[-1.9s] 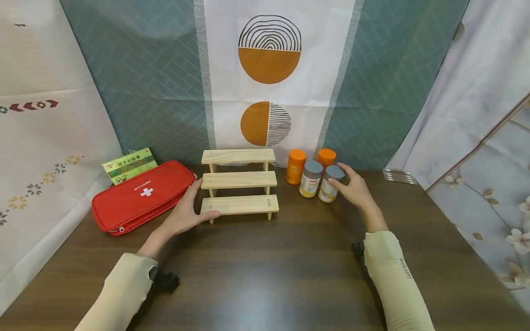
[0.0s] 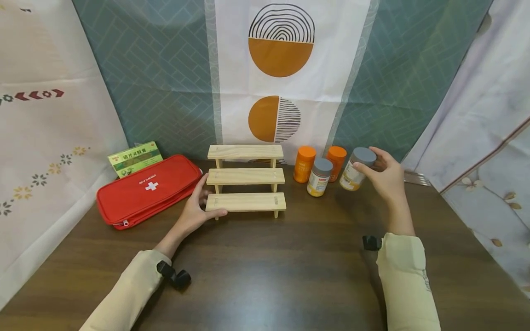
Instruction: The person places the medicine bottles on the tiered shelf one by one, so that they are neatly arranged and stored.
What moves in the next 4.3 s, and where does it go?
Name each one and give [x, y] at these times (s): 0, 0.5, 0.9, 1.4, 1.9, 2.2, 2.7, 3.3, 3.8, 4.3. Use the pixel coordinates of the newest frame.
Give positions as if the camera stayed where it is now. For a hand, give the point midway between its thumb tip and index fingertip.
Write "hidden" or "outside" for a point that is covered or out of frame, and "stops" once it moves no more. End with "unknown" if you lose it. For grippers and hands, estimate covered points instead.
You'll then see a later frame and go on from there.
white medicine bottle with gray cap: [357, 169] [344, 163] [318, 160] [276, 155] [241, 137] [231, 132] [227, 133] stops
right hand: [361, 155] [347, 147] [320, 143] [275, 138] [235, 119] [225, 113] [222, 115] [223, 117] [236, 118] [279, 139]

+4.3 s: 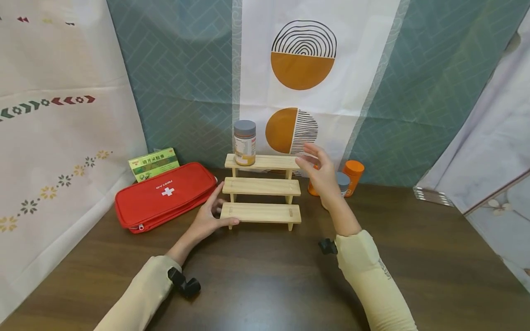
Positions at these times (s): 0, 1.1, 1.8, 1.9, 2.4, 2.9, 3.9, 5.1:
white medicine bottle with gray cap: [340, 188] [340, 188] [340, 188] [340, 188] [339, 190] [338, 190] [338, 185] [339, 161]
right hand: [298, 150] [343, 158] [341, 172] [339, 174] [336, 180] [335, 181] [336, 175] [341, 147]

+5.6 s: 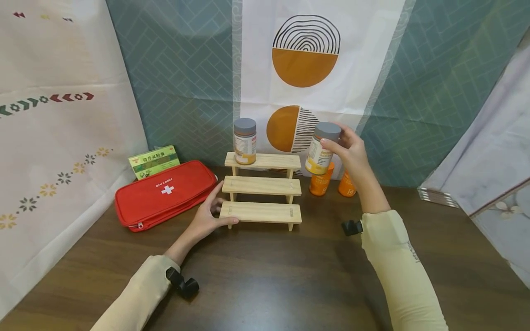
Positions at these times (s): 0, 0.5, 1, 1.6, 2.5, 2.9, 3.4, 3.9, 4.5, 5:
white medicine bottle with gray cap: [323, 149] [301, 145] [288, 145] stops
right hand: [323, 130] [300, 126] [287, 128] [284, 129] [287, 133] [293, 143] [300, 153] [314, 155] [331, 156] [336, 157]

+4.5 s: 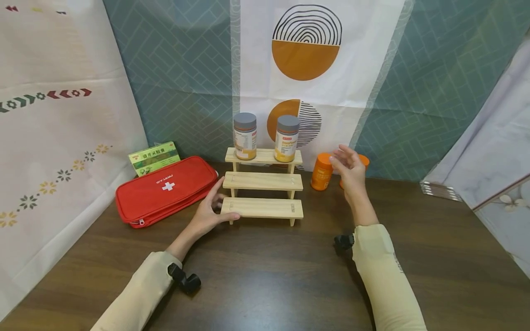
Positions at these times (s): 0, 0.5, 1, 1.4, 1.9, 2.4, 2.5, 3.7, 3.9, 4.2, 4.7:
orange medicine bottle: [322, 172] [322, 172] [322, 172] [322, 172] [323, 171] [323, 171] [324, 171] [324, 168] [326, 166] [328, 161] [330, 155]
right hand: [333, 151] [338, 152] [336, 155] [334, 156] [328, 158] [326, 159] [326, 159] [328, 155] [329, 153] [333, 147] [335, 139]

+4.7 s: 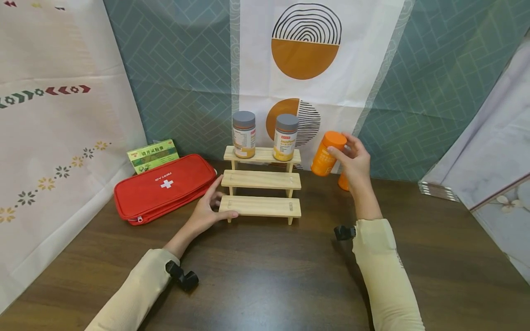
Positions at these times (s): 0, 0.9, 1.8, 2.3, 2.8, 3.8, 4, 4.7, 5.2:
orange medicine bottle: [328, 154] [323, 150] [297, 156] [274, 157] [255, 159] [245, 165] stops
right hand: [334, 139] [331, 131] [306, 136] [280, 138] [258, 140] [245, 148] [245, 148] [246, 149] [253, 143]

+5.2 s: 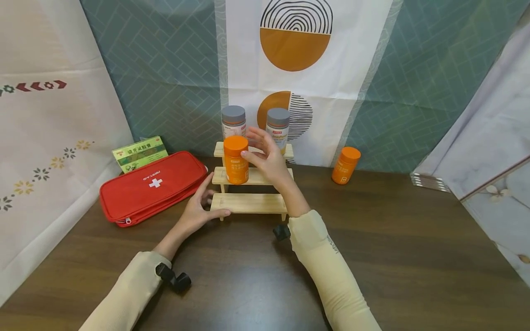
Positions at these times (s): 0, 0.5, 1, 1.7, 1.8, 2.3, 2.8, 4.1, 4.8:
right hand: [243, 140] [254, 132] [278, 121] [322, 115] [327, 115] [345, 120] [362, 135] [351, 152] [350, 153]

